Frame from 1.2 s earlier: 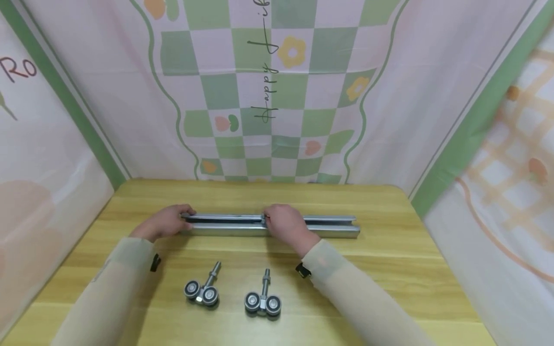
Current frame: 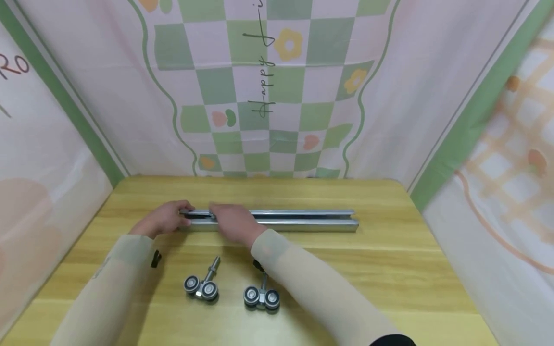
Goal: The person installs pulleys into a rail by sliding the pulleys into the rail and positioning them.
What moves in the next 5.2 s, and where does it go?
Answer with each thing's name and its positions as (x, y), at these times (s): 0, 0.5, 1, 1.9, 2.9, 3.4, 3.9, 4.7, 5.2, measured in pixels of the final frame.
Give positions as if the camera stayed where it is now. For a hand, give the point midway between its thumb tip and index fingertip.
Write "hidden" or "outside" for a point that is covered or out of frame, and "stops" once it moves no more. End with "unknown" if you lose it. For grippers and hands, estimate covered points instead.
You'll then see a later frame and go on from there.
metal four-wheel pulley with bolt: (213, 214) (193, 213) (185, 212) (189, 209) stops
right hand: (227, 213) (209, 216) (203, 217) (235, 228) (292, 257) (281, 264) (279, 264) (277, 268) (275, 271)

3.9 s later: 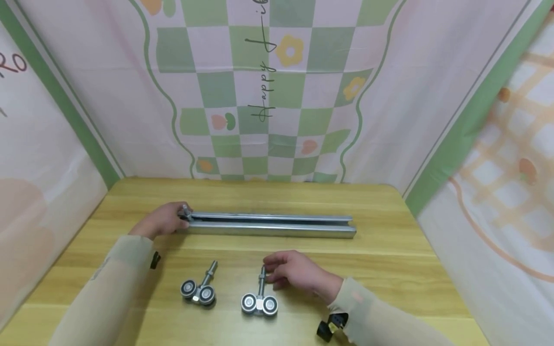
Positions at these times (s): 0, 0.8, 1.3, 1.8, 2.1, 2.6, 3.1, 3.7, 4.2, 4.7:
metal four-wheel pulley with bolt: (260, 298) (260, 298) (259, 300) (259, 302) (260, 302) (266, 294) (269, 289) (269, 285) (264, 283) (269, 281)

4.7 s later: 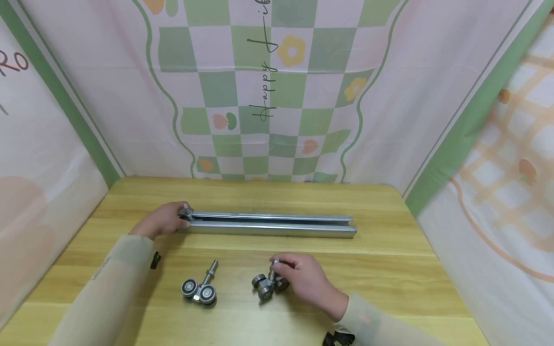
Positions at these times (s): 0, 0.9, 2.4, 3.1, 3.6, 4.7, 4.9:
metal four-wheel pulley with bolt: (270, 281) (290, 269) (329, 249) (355, 243) (372, 240) (380, 228) (375, 226)
right hand: (282, 262) (307, 253) (350, 235) (377, 229) (395, 226) (398, 214) (393, 212)

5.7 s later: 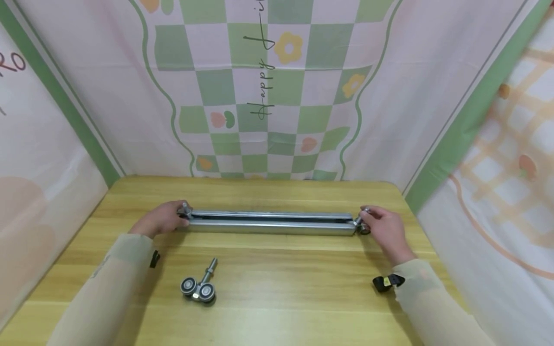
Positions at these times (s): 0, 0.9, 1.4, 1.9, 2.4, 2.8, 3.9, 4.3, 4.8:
metal four-wheel pulley with bolt: (359, 223) (340, 219) (329, 218) (311, 217) (293, 216) (281, 216) (269, 217) stops
right hand: (374, 209) (357, 208) (344, 208) (325, 208) (305, 207) (292, 207) (279, 207) (276, 206) (275, 206)

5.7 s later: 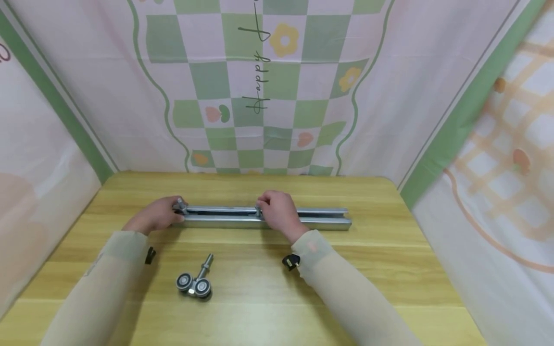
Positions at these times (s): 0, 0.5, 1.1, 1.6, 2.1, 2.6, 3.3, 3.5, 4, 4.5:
right hand: (269, 201) (267, 201) (252, 201) (235, 233) (227, 250) (221, 256) (217, 258) stops

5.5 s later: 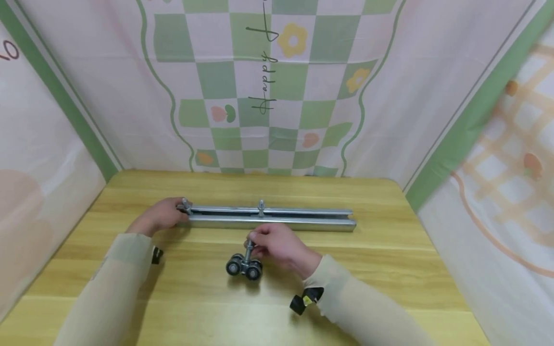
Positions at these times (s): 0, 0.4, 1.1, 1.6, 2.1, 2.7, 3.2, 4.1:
metal four-wheel pulley with bolt: (246, 262) (254, 258) (258, 261) (282, 265) (304, 268) (325, 267) (350, 255) (376, 228)
right hand: (260, 239) (264, 243) (268, 255) (292, 257) (314, 260) (336, 257) (365, 242) (393, 214)

